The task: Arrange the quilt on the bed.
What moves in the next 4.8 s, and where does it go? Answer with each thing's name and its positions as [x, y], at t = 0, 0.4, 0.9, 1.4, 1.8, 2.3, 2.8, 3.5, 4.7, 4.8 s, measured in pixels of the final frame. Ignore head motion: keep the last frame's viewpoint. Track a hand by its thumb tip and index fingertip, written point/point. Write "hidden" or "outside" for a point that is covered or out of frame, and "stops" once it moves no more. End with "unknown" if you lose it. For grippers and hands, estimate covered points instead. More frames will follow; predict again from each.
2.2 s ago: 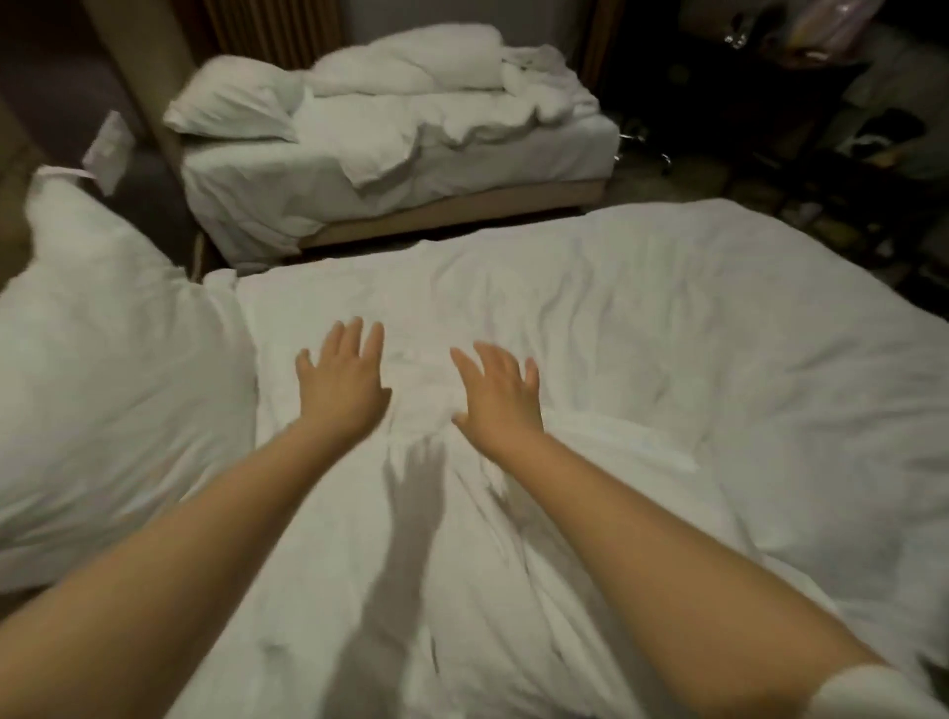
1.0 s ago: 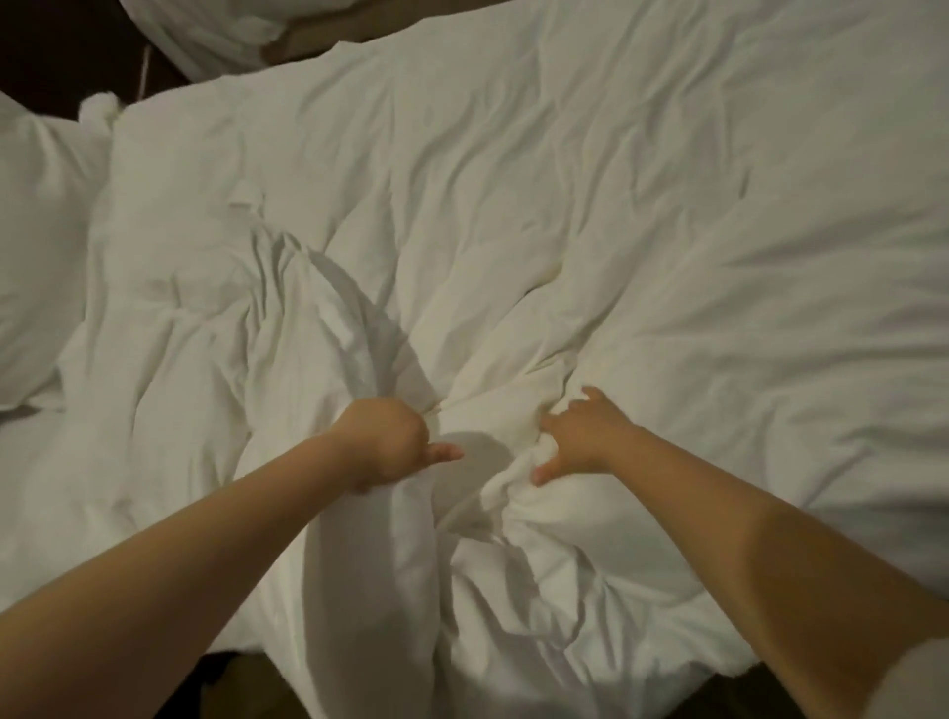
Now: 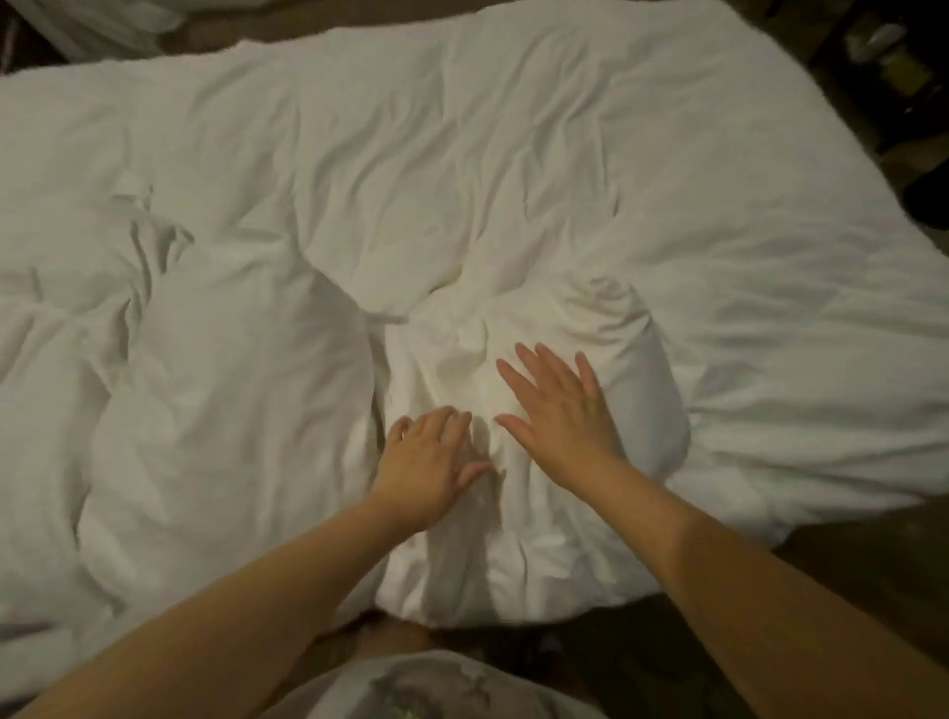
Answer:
white quilt: [445, 282] [445, 282] [440, 352] [488, 366] [574, 471] [646, 515] [572, 482] [476, 303] [630, 234] [630, 234]
left hand: [488, 456]/[464, 409] [513, 600]/[487, 522] [480, 577]/[495, 535] [564, 698]/[571, 658] outside outside [623, 625]/[593, 567] [586, 425]/[567, 375] outside outside
right hand: [503, 409]/[510, 368] [525, 587]/[520, 511] [537, 560]/[517, 524] [659, 640]/[603, 600] outside outside/[734, 718] [642, 645]/[600, 526] [576, 365]/[592, 354] outside outside

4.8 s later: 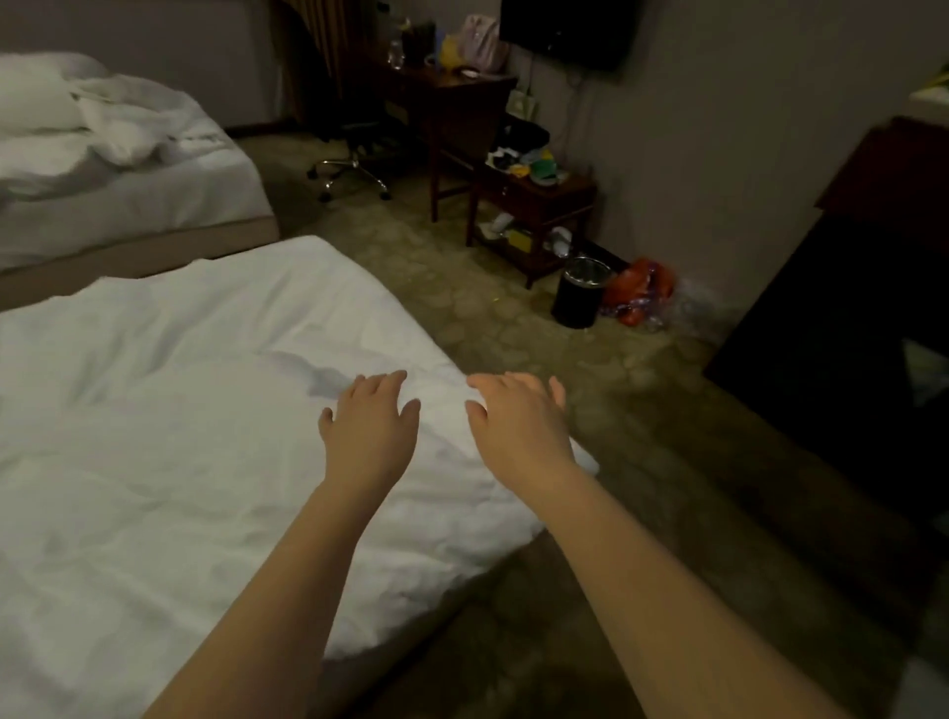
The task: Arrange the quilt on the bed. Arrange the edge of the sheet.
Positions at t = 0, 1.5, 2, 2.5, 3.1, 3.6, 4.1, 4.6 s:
white quilt: [185, 452] [185, 452] [211, 412] [224, 390] [303, 219] [310, 284] [328, 317] [347, 234]
left hand: [410, 395]/[398, 366] [345, 296]/[314, 299] [295, 322]/[277, 338] [288, 297]/[292, 308] [361, 155]/[370, 160] [359, 223]/[365, 220] [357, 233]/[366, 225] [375, 151]/[382, 147]
right hand: [472, 391]/[465, 372] [385, 265]/[371, 269] [319, 291]/[308, 299] [321, 272]/[311, 280] [370, 178]/[361, 182] [343, 229]/[338, 235] [354, 254]/[347, 263] [355, 163]/[355, 166]

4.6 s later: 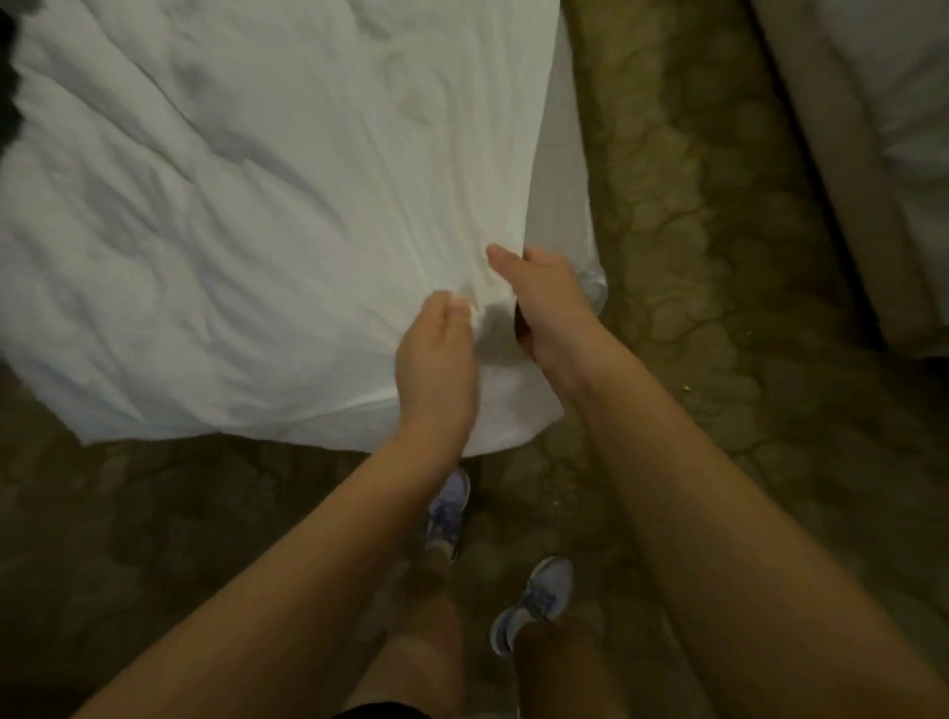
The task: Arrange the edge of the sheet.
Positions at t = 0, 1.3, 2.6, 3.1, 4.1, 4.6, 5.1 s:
white quilt: [282, 193] [5, 29] outside outside outside outside outside
left hand: [452, 298]/[469, 332] [228, 143]/[236, 211] [124, 204]/[75, 280] [174, 81]/[84, 114] [83, 86]/[56, 165] [77, 205]/[63, 278] [256, 338]/[254, 315]
right hand: [487, 256]/[473, 252] [360, 335]/[374, 363] [214, 119]/[196, 127] [118, 336]/[185, 166] [144, 206]/[139, 278] [155, 258]/[124, 304] [255, 348]/[220, 346]

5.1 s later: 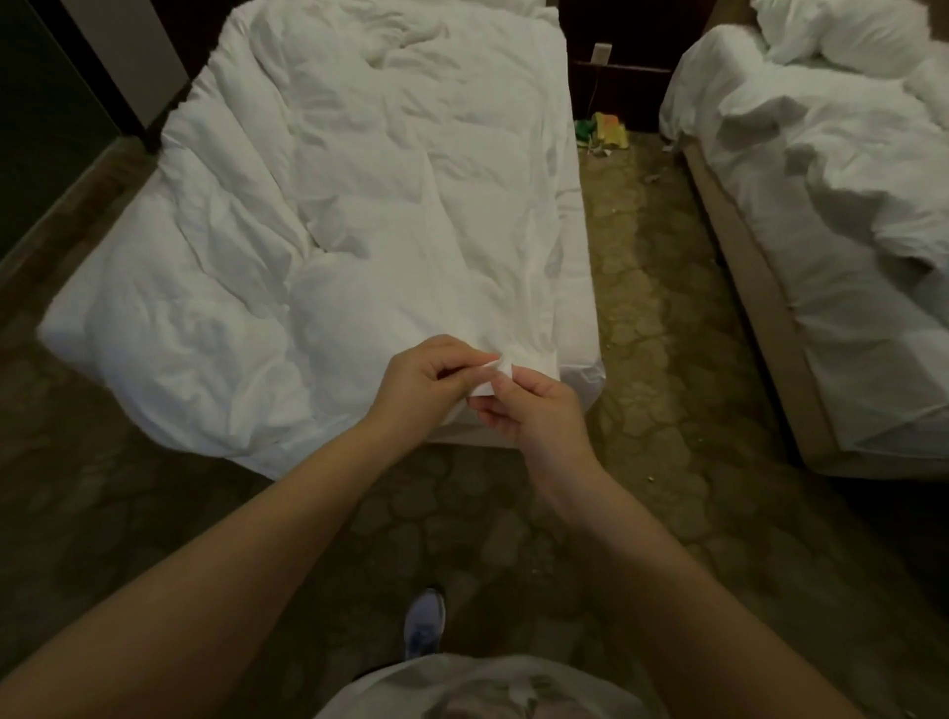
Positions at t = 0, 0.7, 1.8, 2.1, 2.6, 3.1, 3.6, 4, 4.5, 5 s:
white quilt: [348, 215] [324, 192] [392, 258] [489, 302] [537, 363] [482, 371] [483, 403] [450, 418] [386, 404] [369, 349]
left hand: [489, 367]/[501, 355] [453, 347]/[470, 319] [485, 393]/[455, 347] [610, 517]/[589, 487] [638, 555]/[624, 516] [591, 553]/[583, 523] [557, 556]/[556, 525] [605, 618]/[593, 574] [545, 536]/[534, 488] [481, 488]/[472, 500]
right hand: [493, 372]/[472, 368] [487, 331]/[457, 324] [522, 273]/[546, 302] [732, 510]/[733, 525] [674, 511]/[671, 538] [616, 492]/[616, 515] [710, 532]/[689, 536] [648, 518]/[611, 517] [630, 470]/[599, 470] [675, 372]/[668, 385]

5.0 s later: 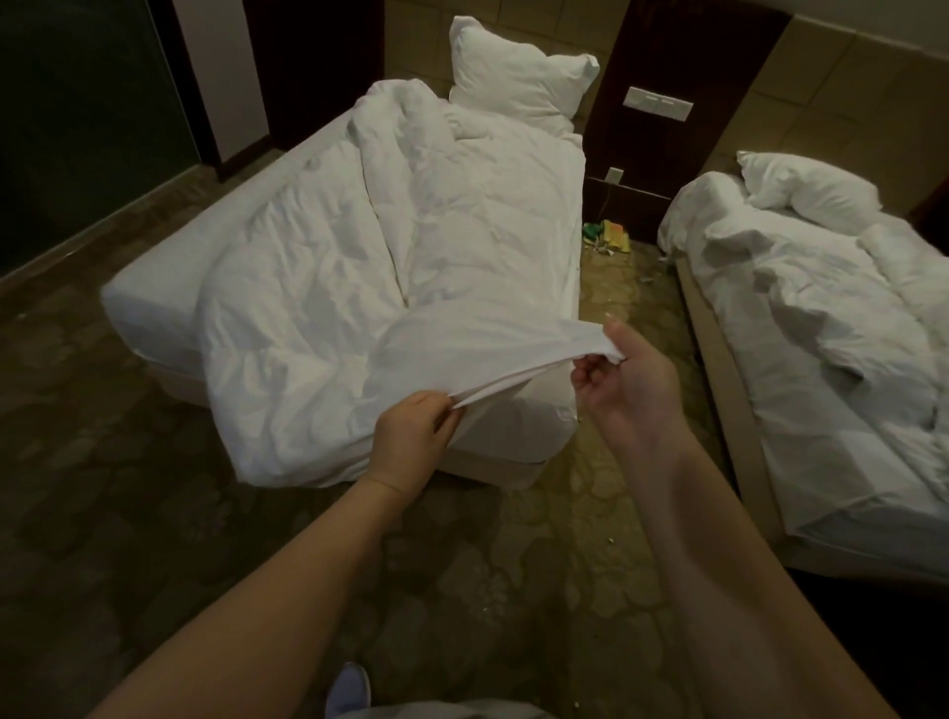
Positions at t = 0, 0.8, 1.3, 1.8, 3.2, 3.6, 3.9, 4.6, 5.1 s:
white quilt: [408, 282] [357, 252] [343, 209] [368, 163] [355, 156] [357, 162] [364, 162] [350, 112] [332, 155]
left hand: [459, 405]/[450, 421] [448, 358]/[428, 366] [405, 287]/[394, 289] [381, 216]/[381, 216] [364, 208]/[370, 214] [349, 222]/[352, 227] [338, 211]/[346, 221] [323, 152]/[315, 142] [311, 180]/[312, 173]
right hand: [592, 321]/[587, 327] [538, 291]/[523, 278] [388, 298]/[419, 287] [376, 173]/[403, 163] [373, 131]/[398, 136] [378, 129]/[402, 136] [390, 126]/[415, 132] [316, 155]/[343, 164] [309, 113]/[340, 122]

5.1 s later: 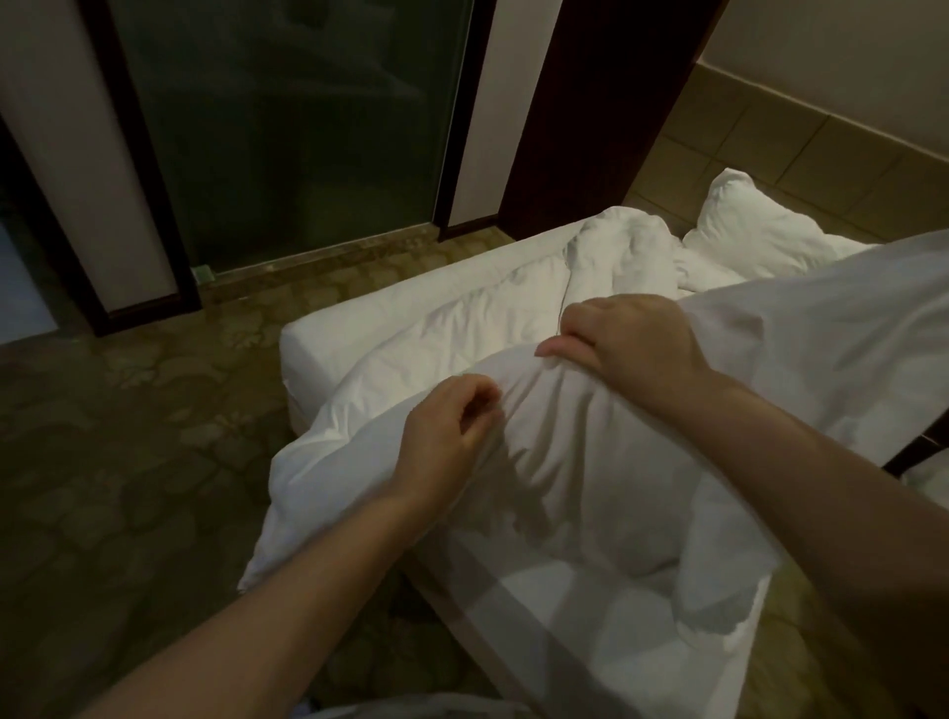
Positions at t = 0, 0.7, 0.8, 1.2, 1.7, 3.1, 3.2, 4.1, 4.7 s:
white quilt: [541, 385] [562, 367] [557, 372] [549, 371] [540, 367] [671, 320] [670, 326] [500, 366] [520, 450]
left hand: [498, 398]/[504, 398] [503, 426]/[505, 416] [511, 426]/[514, 414] [519, 440]/[522, 407] [496, 423]/[485, 436] [644, 289]/[645, 310] [650, 298]/[648, 313] [465, 439]/[445, 438] [429, 543]/[427, 518]
right hand: [538, 334]/[573, 341] [605, 310]/[638, 322] [602, 315]/[636, 328] [593, 335]/[626, 348] [562, 348]/[602, 367] [597, 338]/[627, 331] [605, 338]/[624, 360] [455, 424]/[483, 397] [467, 522]/[496, 488]

